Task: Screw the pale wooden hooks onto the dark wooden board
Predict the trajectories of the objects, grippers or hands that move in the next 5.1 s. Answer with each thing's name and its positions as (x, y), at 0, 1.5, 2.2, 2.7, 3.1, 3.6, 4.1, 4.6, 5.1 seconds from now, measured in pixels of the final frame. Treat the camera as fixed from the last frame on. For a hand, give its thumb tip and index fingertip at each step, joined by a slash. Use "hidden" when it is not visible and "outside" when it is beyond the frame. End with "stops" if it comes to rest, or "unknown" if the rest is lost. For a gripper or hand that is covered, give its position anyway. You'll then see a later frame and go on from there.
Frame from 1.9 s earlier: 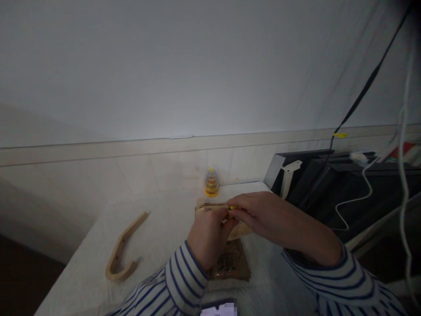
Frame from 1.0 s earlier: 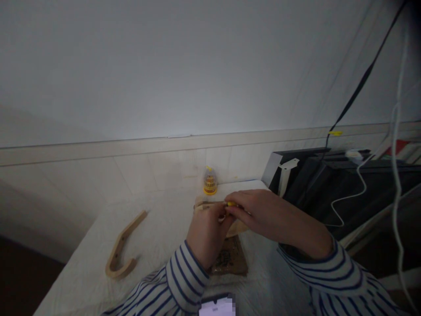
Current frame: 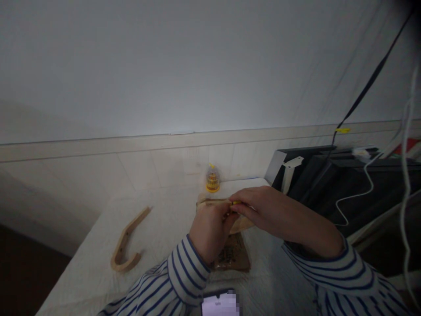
right hand: (235, 206)/(231, 212) (237, 206)/(232, 214) (237, 206)/(234, 213) (234, 208)/(225, 200) (236, 207)/(231, 216) (237, 206)/(232, 213) (236, 205)/(235, 214) (236, 207)/(230, 216) (237, 207)/(233, 216)

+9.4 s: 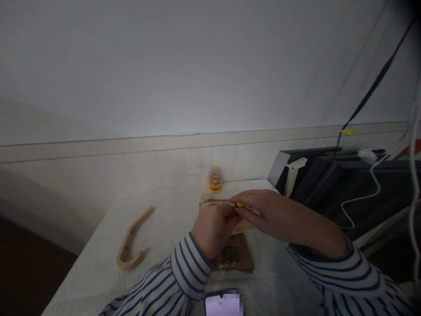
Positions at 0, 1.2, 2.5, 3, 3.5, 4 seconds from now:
right hand: (239, 209)/(230, 213) (236, 208)/(236, 216) (238, 209)/(236, 216) (239, 211)/(227, 202) (241, 209)/(233, 214) (240, 208)/(237, 215)

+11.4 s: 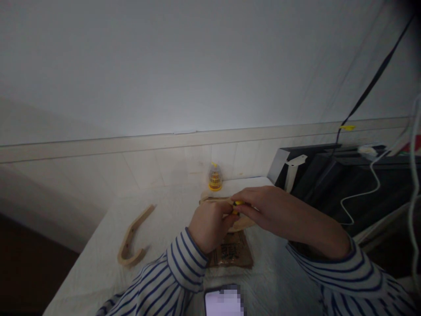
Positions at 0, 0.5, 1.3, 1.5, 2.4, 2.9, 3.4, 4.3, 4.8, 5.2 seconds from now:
left hand: (237, 216)/(237, 218) (237, 216)/(239, 216) (239, 214)/(235, 218) (238, 214)/(235, 219) (236, 217)/(238, 216) (226, 217)/(230, 215) (239, 214)/(239, 211) stops

